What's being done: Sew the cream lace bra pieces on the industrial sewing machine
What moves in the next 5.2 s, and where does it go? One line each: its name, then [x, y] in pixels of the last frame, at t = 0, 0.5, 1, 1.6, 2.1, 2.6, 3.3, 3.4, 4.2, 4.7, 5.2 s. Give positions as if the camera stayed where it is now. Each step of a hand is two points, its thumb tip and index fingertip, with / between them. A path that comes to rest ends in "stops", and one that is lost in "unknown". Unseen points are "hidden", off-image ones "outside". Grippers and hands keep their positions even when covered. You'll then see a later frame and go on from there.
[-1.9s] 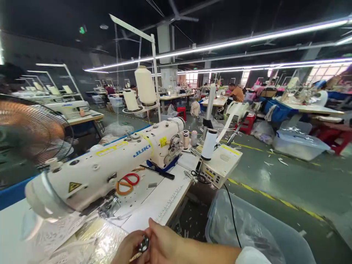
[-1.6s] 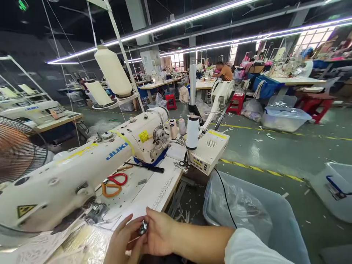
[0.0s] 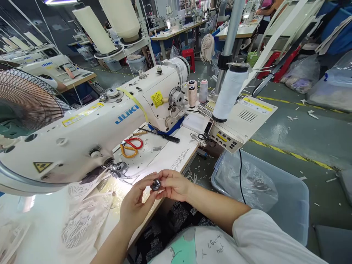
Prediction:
metal bobbin case: [156, 185] [152, 180] [148, 181] stops
empty metal bobbin: hidden [166, 169] hidden hidden hidden hidden hidden hidden hidden hidden [94, 99]
bobbin wound with white thread: [112, 93] [112, 93] [112, 93] [99, 100] hidden hidden hidden hidden hidden hidden hidden
left hand: [153, 191]/[155, 184] [149, 184]/[151, 178] [135, 173]/[136, 171] [79, 99]/[83, 95] [104, 90]/[104, 94] [108, 93]/[105, 97] [89, 98]/[103, 85] [82, 106]/[102, 104] [84, 109]/[96, 112] [83, 110]/[97, 115] [85, 113]/[96, 117]
right hand: [159, 186]/[156, 180] [163, 174]/[165, 167] [136, 181]/[134, 172] [100, 96]/[99, 100] [97, 53]/[99, 56] [94, 53]/[104, 52] [85, 86]/[101, 95] [97, 94]/[114, 94] [98, 95]/[103, 94] [103, 96]/[106, 96] [107, 95]/[113, 95]

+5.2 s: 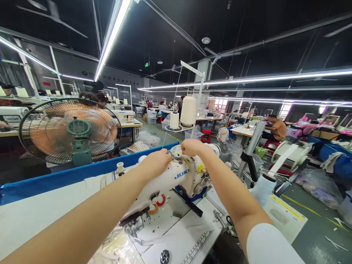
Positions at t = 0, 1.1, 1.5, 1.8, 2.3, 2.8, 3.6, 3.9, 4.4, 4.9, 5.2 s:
red and orange scissors: [156, 204] [156, 204] [156, 204] [156, 204] [156, 204] [156, 204] hidden hidden [192, 195] [195, 215] [166, 214]
left hand: [166, 161]/[166, 165] [166, 161]/[166, 165] [166, 162]/[165, 166] [166, 162]/[165, 165] [166, 162]/[165, 166] [166, 161]/[166, 165] [166, 160]/[167, 163] [165, 158]/[166, 161] [167, 156]/[166, 160] [166, 153]/[165, 156] [175, 154]/[174, 158]
right hand: [179, 154]/[180, 155] [178, 153]/[177, 155] [177, 154]/[177, 156] [179, 153]/[177, 155] [181, 156]/[180, 160] [174, 153]/[167, 155] [150, 209]/[149, 206] [156, 207]/[157, 202] [203, 185]/[180, 206] [184, 225]/[188, 219] [167, 216]/[171, 212]

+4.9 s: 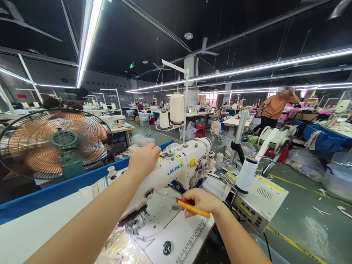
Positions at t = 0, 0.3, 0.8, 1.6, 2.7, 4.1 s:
metal bobbin case: [167, 248] [167, 248] [167, 248] [173, 242] outside outside
red and orange scissors: [190, 206] [165, 210] [173, 209] stops
left hand: [157, 153]/[157, 156] [165, 152]/[165, 156] outside [171, 251]/[175, 247] outside outside
right hand: [178, 216]/[183, 210] [165, 212]/[169, 207] outside outside outside outside

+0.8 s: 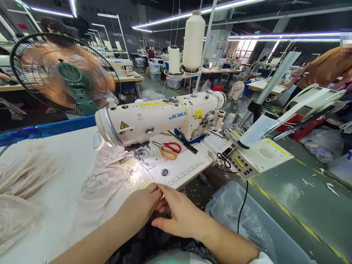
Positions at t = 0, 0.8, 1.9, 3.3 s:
metal bobbin case: [164, 172] [167, 170] [157, 243] [158, 249]
left hand: [155, 204]/[159, 206] [164, 174]/[168, 173] [157, 250]/[158, 237] [157, 251]/[157, 243]
right hand: [151, 231]/[150, 192] [183, 201]/[184, 204] [161, 252]/[161, 263] [162, 227]/[163, 237]

